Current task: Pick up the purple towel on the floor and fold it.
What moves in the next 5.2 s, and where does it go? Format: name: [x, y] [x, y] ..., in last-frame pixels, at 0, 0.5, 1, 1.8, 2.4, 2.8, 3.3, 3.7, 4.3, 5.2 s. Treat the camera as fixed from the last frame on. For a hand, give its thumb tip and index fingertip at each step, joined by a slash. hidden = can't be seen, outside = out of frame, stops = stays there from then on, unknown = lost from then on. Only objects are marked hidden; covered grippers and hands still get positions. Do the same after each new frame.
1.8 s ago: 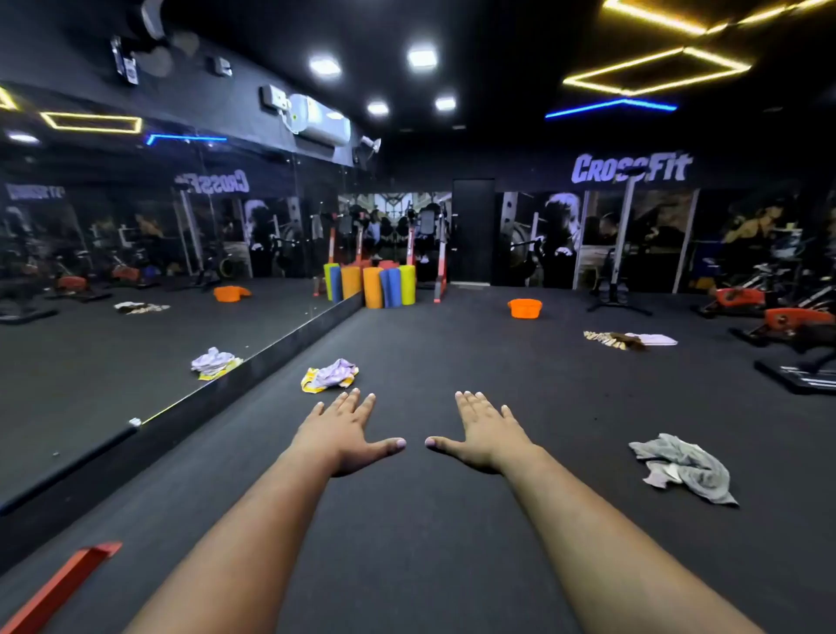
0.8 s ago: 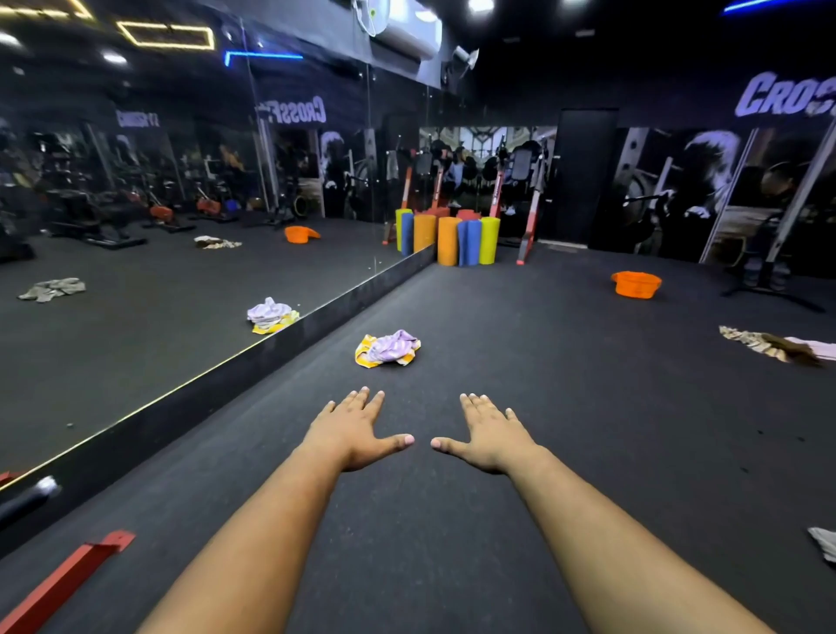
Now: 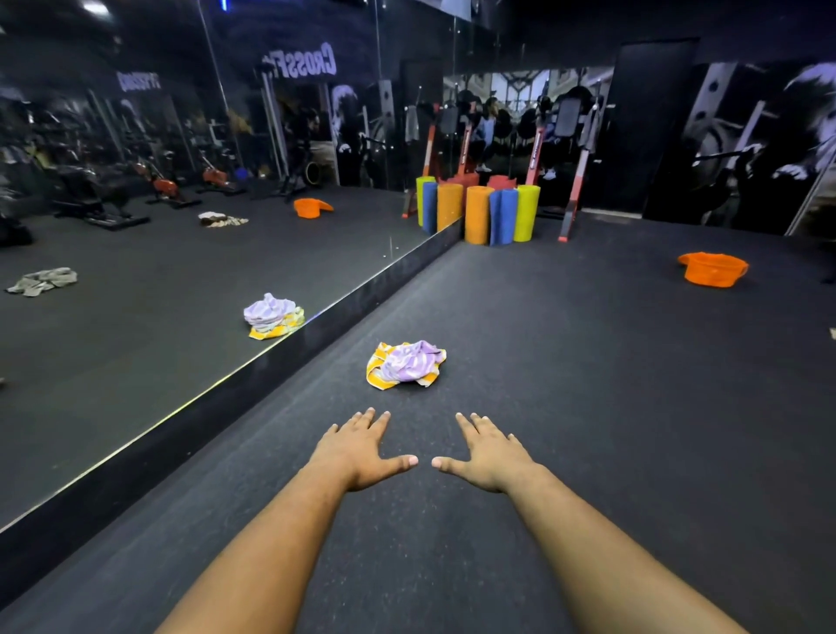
purple and white striped towel: [411, 361] [411, 361] [411, 361] [411, 361] [411, 359] [411, 336] [430, 282] [468, 281] [573, 256] [670, 227]
left hand: [416, 457]/[386, 407] [399, 349]/[381, 333] [397, 303]/[383, 302] [399, 334]/[389, 340] [397, 368]/[390, 364] [401, 333]/[392, 338] [420, 255]/[416, 264] [469, 240]/[470, 242] [564, 216]/[567, 210] [670, 198]/[666, 188]
right hand: [432, 460]/[462, 412] [411, 351]/[432, 334] [408, 308]/[423, 304] [410, 344]/[419, 344] [421, 371]/[420, 374] [420, 342]/[420, 345] [447, 262]/[447, 269] [497, 247]/[499, 252] [600, 217]/[601, 222] [703, 192]/[703, 196]

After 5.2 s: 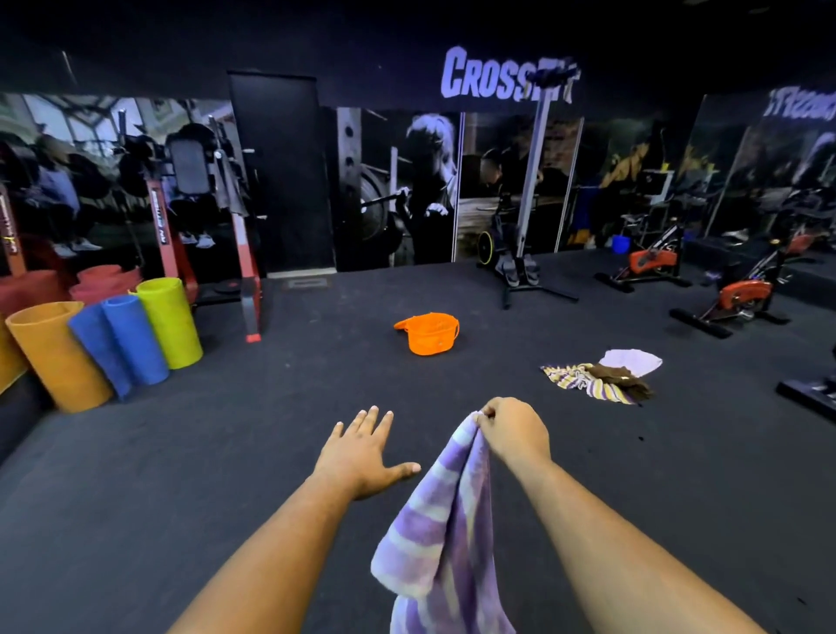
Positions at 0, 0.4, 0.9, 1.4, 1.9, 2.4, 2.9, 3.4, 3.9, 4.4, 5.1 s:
purple and white striped towel: [447, 536] [484, 414] [485, 334] [481, 294] [478, 270] [473, 252] [466, 250] stops
left hand: [418, 463]/[388, 407] [449, 363]/[423, 336] [463, 290]/[442, 278] [471, 258]/[449, 254] [461, 240]/[442, 239] [457, 238]/[455, 231] [460, 230]/[458, 231] [459, 224]/[457, 227] [451, 216]/[451, 220] [430, 229]/[432, 232] [455, 223]/[456, 224]
right hand: [480, 414]/[481, 421] [490, 335]/[490, 341] [493, 279]/[492, 283] [486, 254]/[487, 258] [477, 237]/[476, 240] [470, 230]/[470, 230] [464, 227]/[463, 227] [464, 224]/[468, 224] [471, 235]/[471, 234] [479, 234]/[485, 233] [471, 231]/[476, 228]

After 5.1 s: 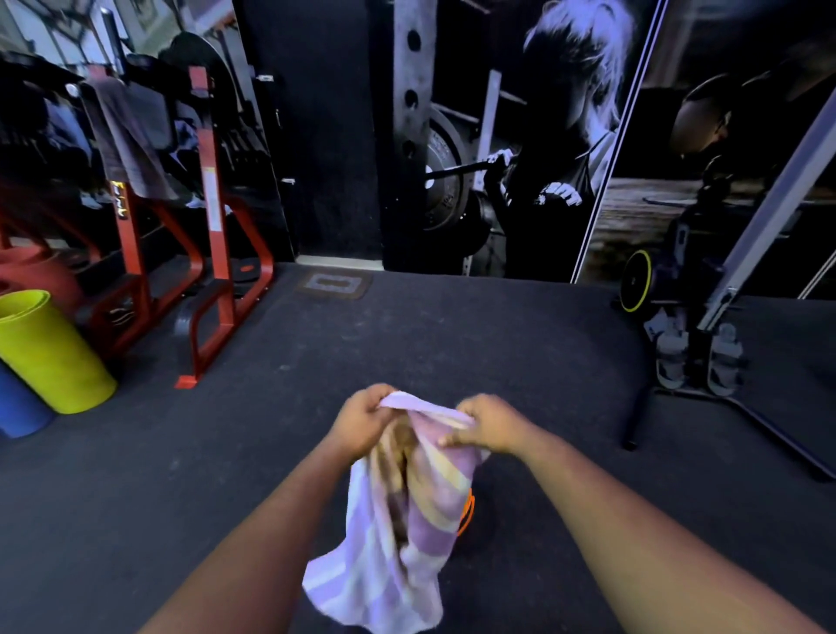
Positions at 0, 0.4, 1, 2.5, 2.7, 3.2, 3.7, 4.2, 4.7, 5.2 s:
purple and white striped towel: [402, 516] [413, 506] [437, 493] [421, 520] [426, 513] [413, 511] [407, 513] [421, 527] [414, 530] [405, 530]
left hand: [387, 409]/[396, 408] [339, 443]/[345, 429] [407, 413]/[424, 413] [419, 435]/[411, 417] [407, 428]/[398, 438] [333, 404]/[335, 412] [373, 410]/[378, 412] [393, 420]/[395, 398] [408, 416]/[398, 438] [387, 407]/[396, 416]
right hand: [449, 450]/[477, 442] [479, 424]/[487, 428] [469, 403]/[480, 412] [444, 435]/[443, 437] [448, 444]/[450, 443] [497, 452]/[515, 466] [468, 460]/[507, 460] [455, 431]/[450, 406] [425, 422]/[432, 433] [430, 424]/[423, 419]

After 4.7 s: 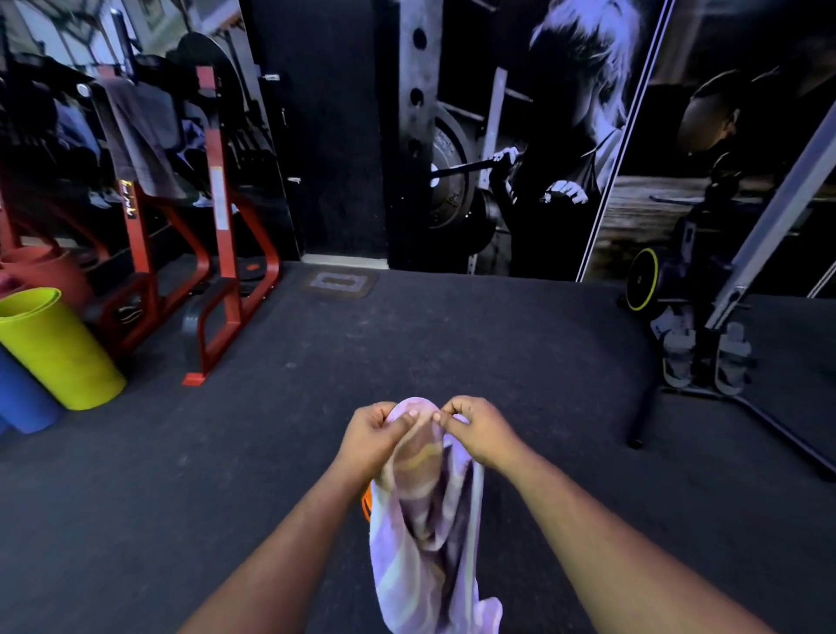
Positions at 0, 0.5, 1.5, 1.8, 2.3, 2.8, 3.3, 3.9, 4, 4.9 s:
purple and white striped towel: [425, 523] [416, 522] [413, 500] [400, 457] [472, 406] [451, 405] [450, 421] [441, 419] [434, 417] [447, 478]
left hand: [418, 411]/[408, 432] [397, 402]/[406, 410] [367, 379]/[374, 382] [323, 359]/[335, 355] [355, 286]/[365, 289] [372, 317]/[375, 317] [401, 354]/[391, 347] [413, 270]/[432, 277] [399, 251]/[426, 268] [433, 386]/[439, 386]
right hand: [435, 417]/[442, 427] [440, 419]/[432, 414] [444, 446]/[480, 451] [513, 404]/[525, 401] [507, 296]/[523, 270] [520, 303]/[543, 308] [520, 316]/[554, 299] [470, 411]/[469, 419] [454, 416]/[456, 412] [477, 410]/[476, 425]

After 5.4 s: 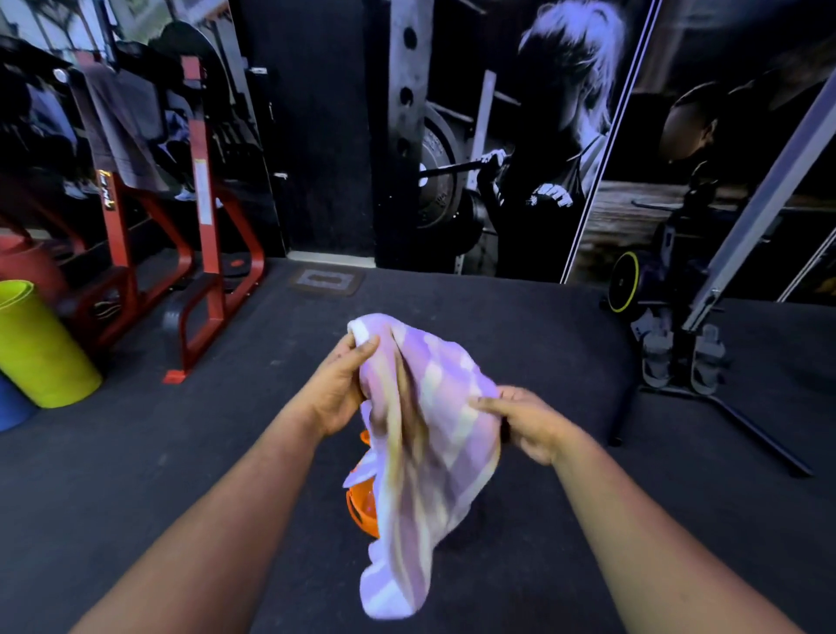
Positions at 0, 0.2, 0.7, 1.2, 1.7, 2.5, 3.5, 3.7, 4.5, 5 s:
purple and white striped towel: [418, 444] [429, 463] [434, 475] [413, 423] [434, 444] [427, 448] [437, 420] [434, 431] [430, 408] [413, 453]
left hand: [384, 346]/[391, 347] [384, 377]/[383, 386] [379, 377]/[377, 391] [360, 342]/[358, 348] [349, 351]/[340, 354] [345, 376]/[345, 358] [358, 329]/[354, 332] [381, 342]/[378, 340] [412, 425]/[410, 416] [381, 330]/[380, 341]
right hand: [464, 403]/[467, 411] [501, 358]/[502, 355] [495, 385]/[492, 387] [512, 356]/[522, 368] [515, 373]/[533, 350] [531, 384]/[524, 367] [536, 339]/[544, 336] [507, 329]/[517, 327] [480, 303]/[465, 323] [452, 419]/[457, 434]

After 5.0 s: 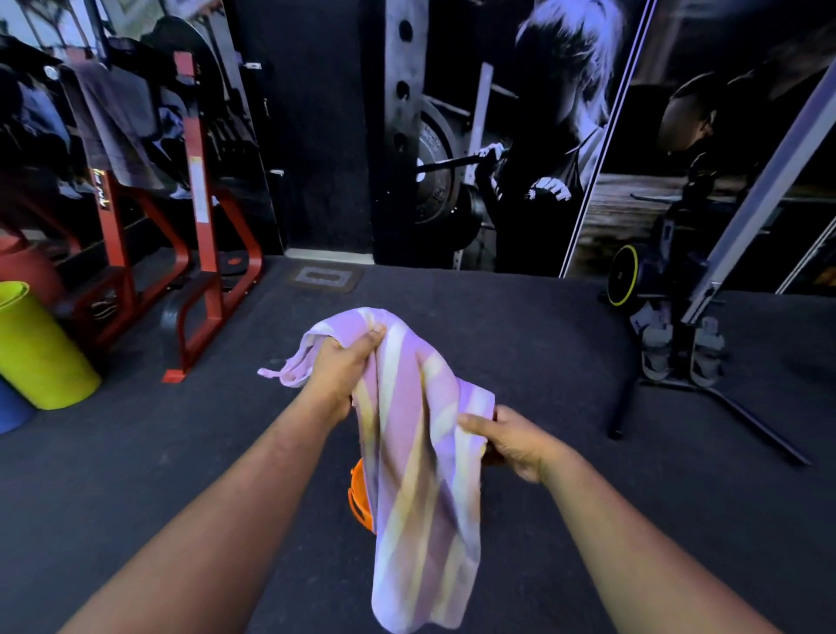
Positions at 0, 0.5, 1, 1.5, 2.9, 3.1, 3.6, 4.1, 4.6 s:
purple and white striped towel: [415, 451] [405, 393] [433, 414] [411, 421] [431, 395] [429, 398] [428, 383] [416, 397] [414, 380]
left hand: [381, 327]/[380, 339] [360, 332]/[361, 344] [323, 333]/[321, 337] [355, 352]/[348, 352] [342, 352]/[333, 348] [340, 357]/[328, 353] [347, 291]/[344, 291] [339, 313]/[339, 317] [348, 317]/[349, 317]
right hand: [453, 417]/[459, 432] [492, 372]/[490, 373] [522, 338]/[514, 349] [518, 348]/[539, 339] [535, 369]/[532, 359] [537, 367]/[541, 359] [560, 337]/[557, 346] [513, 381]/[513, 366] [512, 411]/[514, 397]

